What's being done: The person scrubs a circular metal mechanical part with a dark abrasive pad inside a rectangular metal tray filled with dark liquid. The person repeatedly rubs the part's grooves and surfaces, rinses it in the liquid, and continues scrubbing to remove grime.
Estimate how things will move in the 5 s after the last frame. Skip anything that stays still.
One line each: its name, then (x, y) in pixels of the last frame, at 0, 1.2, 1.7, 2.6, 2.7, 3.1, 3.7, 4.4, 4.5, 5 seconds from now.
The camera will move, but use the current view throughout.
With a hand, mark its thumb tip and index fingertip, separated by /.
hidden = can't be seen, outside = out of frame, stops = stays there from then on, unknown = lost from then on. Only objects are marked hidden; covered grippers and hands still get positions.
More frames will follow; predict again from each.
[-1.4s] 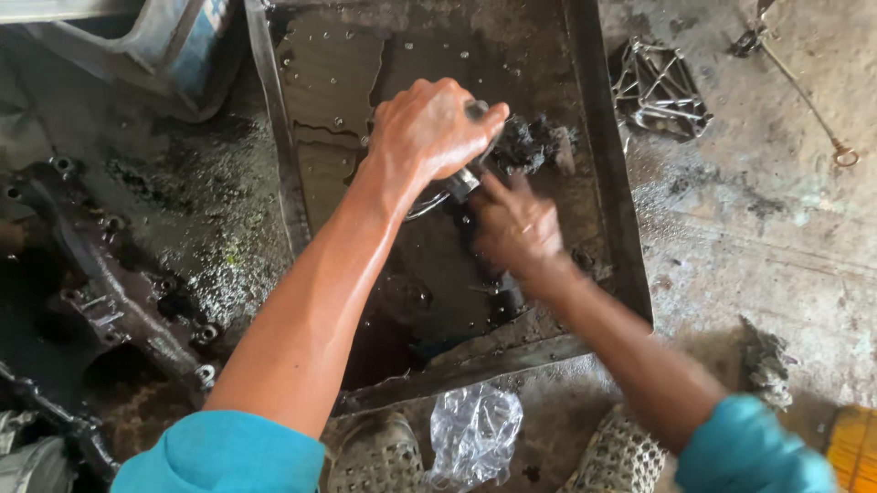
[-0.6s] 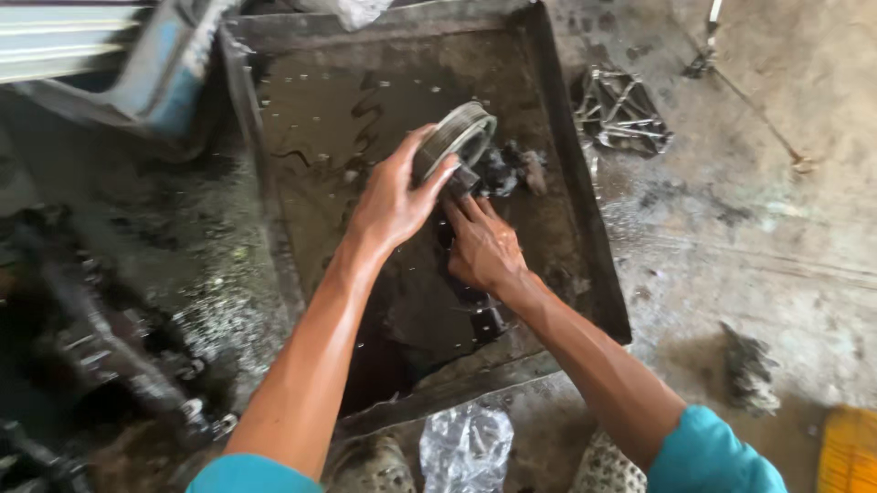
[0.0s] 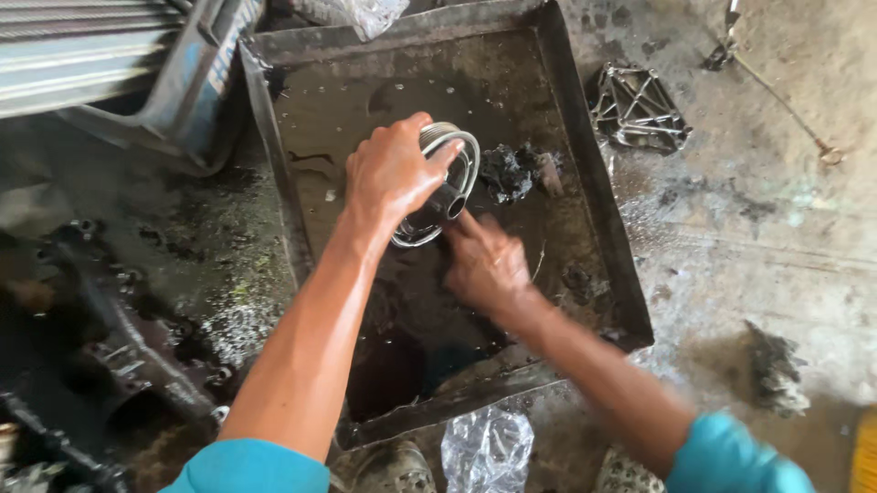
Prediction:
round grooved metal pulley: (438, 185) (452, 175) (454, 184) (448, 146) (452, 156) (460, 159) (475, 142) (480, 157) stops
left hand: (456, 147)/(427, 122) (478, 136)/(449, 128) (481, 141)/(456, 128) (454, 141)/(429, 109) (462, 155)/(433, 113) (478, 143)/(448, 135) (492, 106)/(456, 115) (502, 106)/(463, 113) (502, 102)/(466, 109) (501, 109)/(464, 117)
right hand: (463, 268)/(445, 225) (485, 237)/(456, 202) (503, 224)/(481, 197) (442, 254)/(442, 198) (428, 249)/(429, 195) (442, 246)/(426, 189) (435, 249)/(439, 198) (513, 211)/(495, 185) (515, 216)/(504, 193) (504, 252)/(473, 210)

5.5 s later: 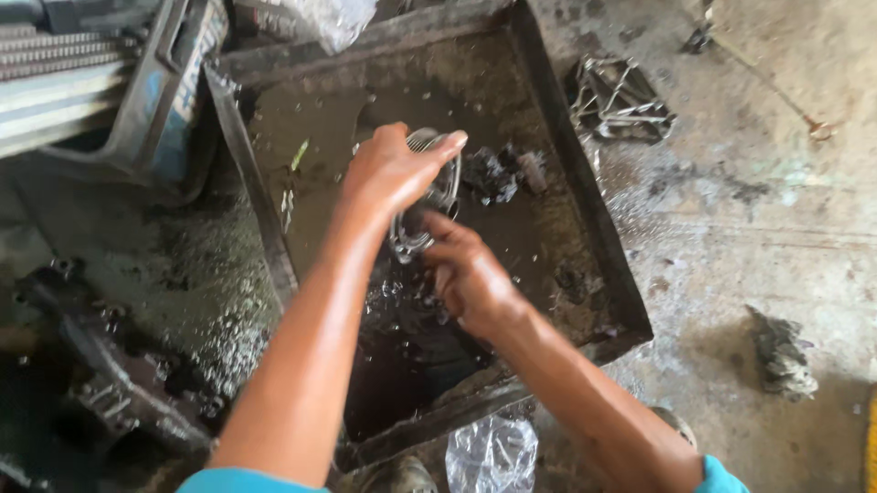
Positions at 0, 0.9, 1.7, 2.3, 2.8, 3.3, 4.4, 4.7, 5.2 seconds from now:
round grooved metal pulley: (426, 192) (419, 176) (418, 175) (423, 178) (418, 171) (391, 204) (407, 210) (408, 175) (404, 192)
left hand: (458, 140)/(407, 145) (419, 144)/(403, 150) (428, 168)/(413, 133) (440, 143)/(423, 119) (395, 181)/(367, 150) (385, 166)/(363, 147) (432, 181)/(406, 132) (402, 188)/(390, 163) (409, 151)/(395, 153)
right hand: (432, 252)/(423, 220) (430, 278)/(417, 221) (412, 245)/(400, 239) (460, 233)/(435, 215) (420, 228)/(413, 195) (444, 272)/(416, 246) (459, 265)/(426, 242) (438, 262)/(416, 212) (445, 275)/(405, 231)

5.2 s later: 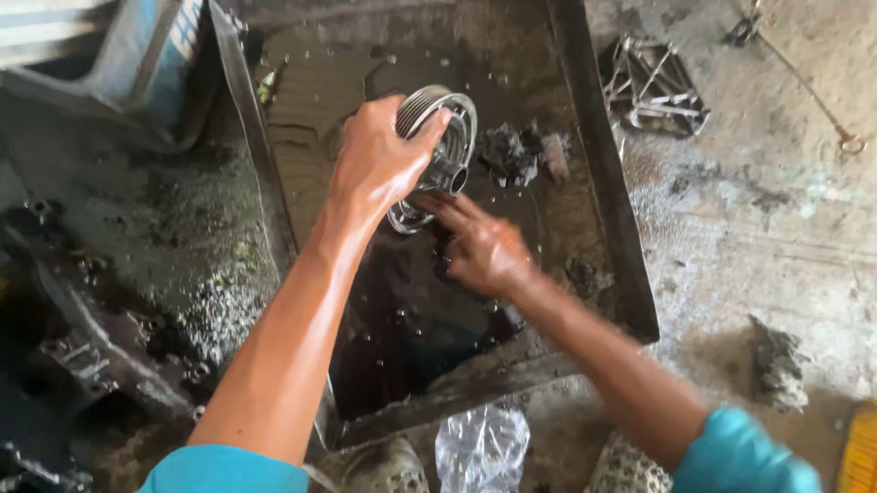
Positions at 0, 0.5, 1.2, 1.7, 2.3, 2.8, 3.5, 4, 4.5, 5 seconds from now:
round grooved metal pulley: (433, 157) (459, 139) (427, 152) (375, 178) (361, 188) (369, 196) (378, 191) (378, 185) (392, 186) (413, 182)
dark crumpled scrubbing pad: (511, 155) (511, 155) (511, 155) (455, 179) (347, 158) (383, 221) (443, 171) (380, 199) (464, 169) (418, 163)
left hand: (446, 112)/(427, 114) (482, 119)/(464, 106) (440, 106)/(422, 100) (347, 149)/(349, 147) (322, 152)/(339, 169) (331, 163)/(342, 180) (326, 151)/(355, 165) (340, 144)/(359, 149) (325, 139)/(374, 125) (376, 128)/(390, 120)
right hand: (463, 252)/(424, 201) (443, 251)/(431, 195) (494, 219)/(498, 178) (480, 212)/(464, 176) (397, 211)/(364, 157) (430, 213)/(423, 202) (470, 176)/(473, 165) (407, 251)/(398, 232) (488, 196)/(484, 159) (449, 165)/(444, 141)

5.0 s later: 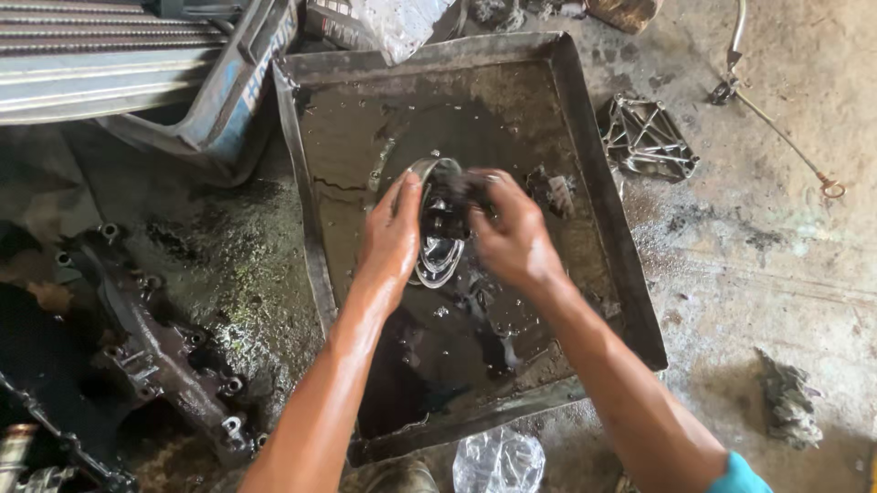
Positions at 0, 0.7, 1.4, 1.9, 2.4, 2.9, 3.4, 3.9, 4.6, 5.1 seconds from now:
round grooved metal pulley: (438, 223) (464, 206) (462, 212) (459, 218) (458, 231) (461, 217) (461, 217) (466, 218) (472, 229) (470, 216)
dark crumpled scrubbing pad: (452, 203) (507, 184) (515, 190) (520, 215) (520, 215) (520, 215) (520, 215) hidden hidden hidden
small dark abrasive strip: hidden hidden hidden (505, 306) (547, 235) (492, 197) (504, 191) (489, 188) (503, 191) (500, 180)
left hand: (411, 180)/(420, 174) (453, 182)/(447, 165) (454, 188)/(453, 171) (451, 187)/(453, 171) (444, 192)/(446, 186) (450, 196)/(447, 187) (450, 195)/(450, 187) (451, 194)/(450, 190) (457, 195)/(456, 188) (451, 188)/(450, 182)
right hand: (469, 210)/(465, 190) (503, 190)/(510, 184) (509, 221)/(488, 192) (498, 332)/(509, 296) (532, 242)/(530, 234) (488, 184)/(498, 192) (488, 191)/(498, 193) (488, 185)/(508, 166) (487, 189)/(506, 182) (484, 185)/(500, 173)

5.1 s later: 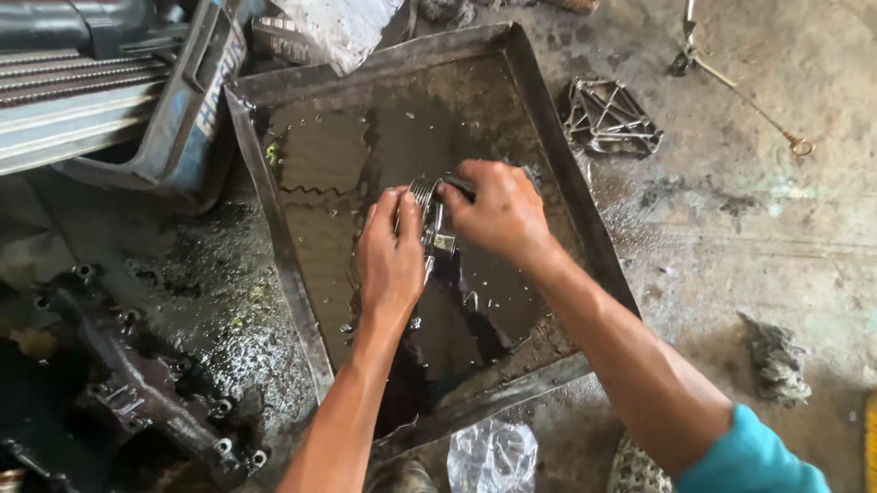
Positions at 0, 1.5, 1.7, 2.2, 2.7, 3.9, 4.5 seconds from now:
round grooved metal pulley: (430, 226) (401, 238) (418, 230) (385, 241) (384, 244) (399, 242) (411, 249)
dark crumpled scrubbing pad: hidden (388, 222) (437, 222) (452, 252) (368, 237) (450, 224) (431, 205)
left hand: (406, 200)/(407, 193) (369, 197)/(376, 189) (395, 200)/(399, 194) (329, 201)/(355, 194) (339, 207)/(354, 200) (368, 208)/(379, 200) (394, 207)/(399, 203)
right hand: (441, 193)/(458, 179) (417, 222)/(417, 196) (449, 219)/(447, 208) (480, 263)/(461, 229) (396, 287)/(377, 257) (470, 230)/(458, 206) (448, 221)/(445, 193)

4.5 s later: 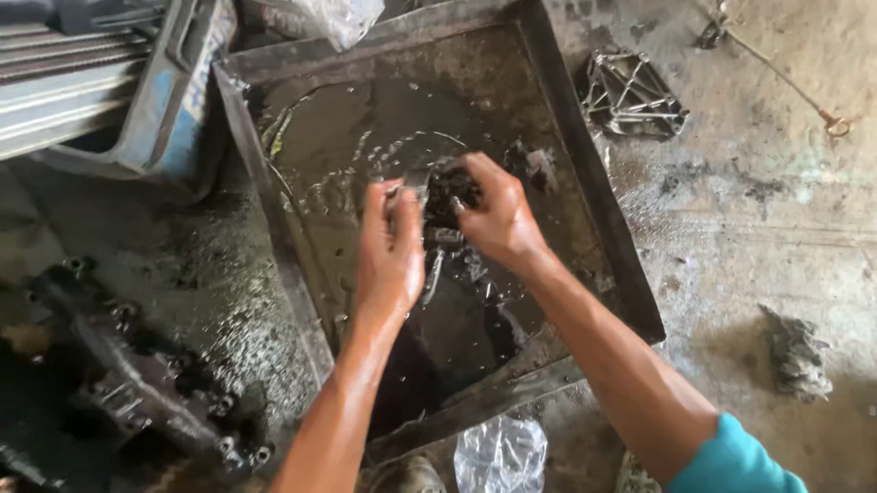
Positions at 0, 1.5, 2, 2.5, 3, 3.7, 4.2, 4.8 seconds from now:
round grooved metal pulley: (428, 240) (431, 215) (440, 225) (442, 223) (460, 223) (426, 180) (400, 205) (401, 208)
dark crumpled scrubbing pad: (451, 196) (448, 201) (471, 221) (475, 198) (507, 210) (475, 242) (371, 176) (347, 205)
left hand: (409, 195)/(414, 189) (412, 188)/(424, 187) (427, 171)/(438, 188) (432, 160)/(434, 182) (407, 162)/(375, 151) (412, 129)/(415, 165) (339, 171)/(367, 218) (320, 198)/(359, 195)
right hand: (466, 207)/(463, 176) (452, 224)/(446, 226) (486, 262)/(463, 251) (475, 268)/(461, 227) (516, 228)/(518, 201) (495, 262)/(483, 219) (382, 196)/(370, 143) (356, 237)/(337, 188)

